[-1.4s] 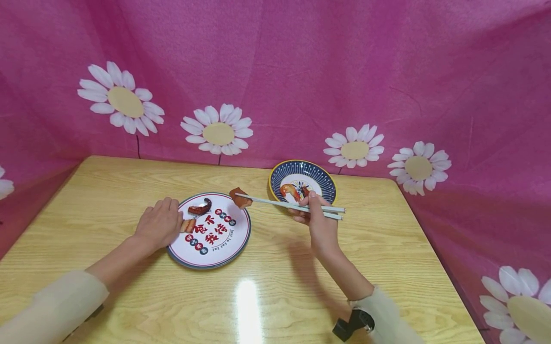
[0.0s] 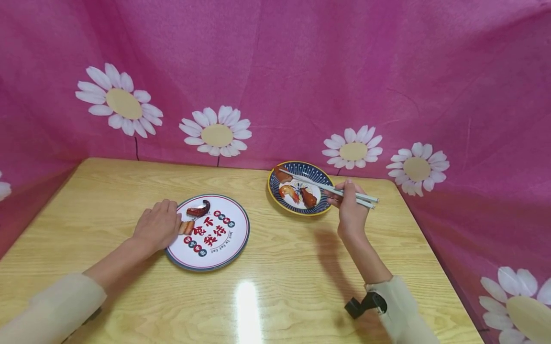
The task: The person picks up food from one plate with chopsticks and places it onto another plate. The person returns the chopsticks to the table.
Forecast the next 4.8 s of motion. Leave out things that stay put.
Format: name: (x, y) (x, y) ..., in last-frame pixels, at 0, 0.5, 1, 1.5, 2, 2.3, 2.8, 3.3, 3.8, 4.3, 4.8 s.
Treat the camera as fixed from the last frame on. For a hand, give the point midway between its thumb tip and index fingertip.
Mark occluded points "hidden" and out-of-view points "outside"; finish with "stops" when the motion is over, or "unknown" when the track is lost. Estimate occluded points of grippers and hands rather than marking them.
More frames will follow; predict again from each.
pale green chopsticks: (329, 188) (333, 188) (335, 188) (332, 191) (330, 190) (329, 189) (328, 188) (330, 190) (332, 191) (338, 190) (315, 191)
brown chicken wing: (283, 176) (291, 174) (294, 177) stops
right hand: (343, 183) (346, 183) (346, 183) (343, 184) (340, 185) (339, 184) (338, 183) (341, 184) (342, 186) (347, 185) (325, 182)

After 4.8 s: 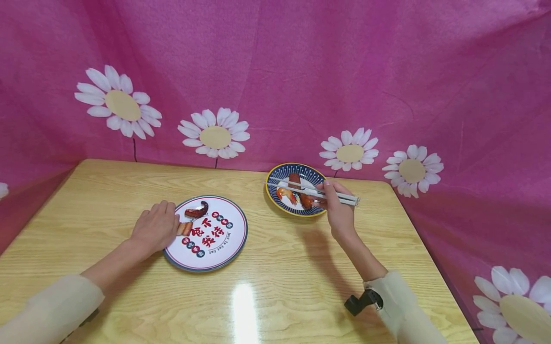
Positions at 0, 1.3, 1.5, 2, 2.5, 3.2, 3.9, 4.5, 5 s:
pale green chopsticks: (313, 192) (255, 207) (250, 210) (238, 213) (231, 215) (223, 215) (218, 213) (225, 211) (237, 207)
striped pork belly piece: (184, 228) (184, 228) (184, 228) (184, 228) (184, 228) (184, 228) (185, 228) (193, 228) (200, 223)
right hand: (323, 183) (261, 196) (256, 199) (245, 202) (238, 203) (230, 202) (224, 200) (233, 196) (246, 192)

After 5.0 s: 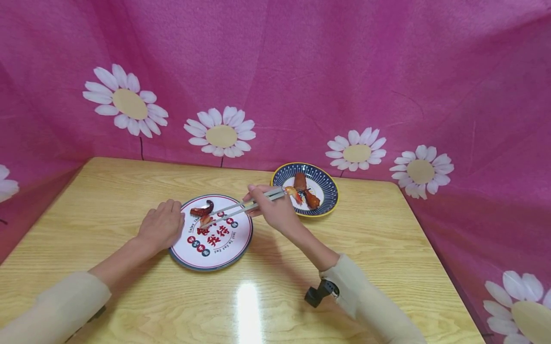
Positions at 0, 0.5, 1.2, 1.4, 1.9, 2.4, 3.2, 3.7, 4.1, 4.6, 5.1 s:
pale green chopsticks: (243, 206) (257, 201) (282, 191) (285, 192) (297, 190) (310, 188) (323, 189) (328, 194) stops
striped pork belly piece: (206, 222) (216, 210) (237, 196) (241, 196) (254, 193) (267, 190) (284, 192) (289, 194) stops
right hand: (251, 192) (267, 186) (291, 179) (295, 178) (307, 178) (320, 175) (332, 179) (335, 182) (335, 184) (336, 184) (331, 185)

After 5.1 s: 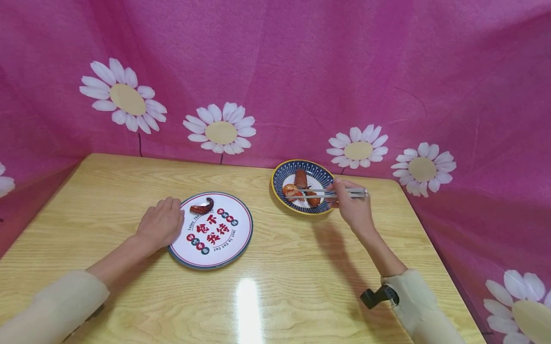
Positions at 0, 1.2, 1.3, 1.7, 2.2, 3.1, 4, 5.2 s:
pale green chopsticks: (325, 193) (302, 185) (299, 186) (287, 190) (272, 194) (255, 198) (241, 200) (238, 199)
right hand: (333, 184) (306, 176) (302, 176) (292, 180) (279, 185) (261, 189) (249, 189) (245, 187)

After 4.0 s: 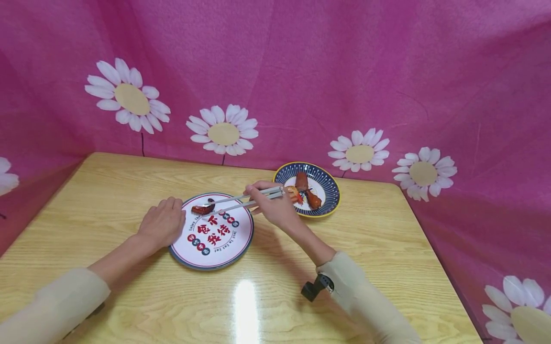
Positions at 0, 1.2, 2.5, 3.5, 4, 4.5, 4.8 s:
pale green chopsticks: (243, 201) (240, 200) (263, 194) (290, 187) (299, 187) (312, 184) (316, 185)
dark red octopus tentacle: (204, 209) (208, 209) (226, 200) (252, 190) (261, 187) (272, 182) (278, 181)
right hand: (250, 190) (247, 188) (272, 182) (298, 176) (308, 176) (320, 175) (326, 175)

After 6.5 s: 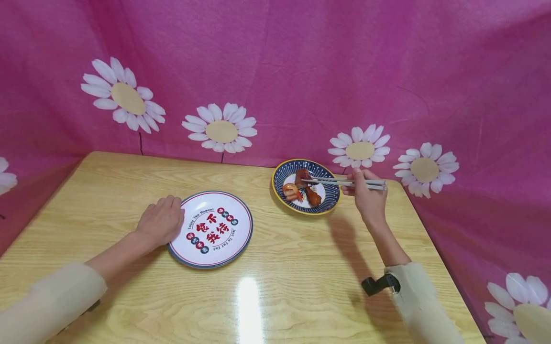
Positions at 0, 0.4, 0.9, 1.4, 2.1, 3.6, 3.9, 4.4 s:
dark red octopus tentacle: (307, 177) (310, 178) (315, 180) (315, 182) stops

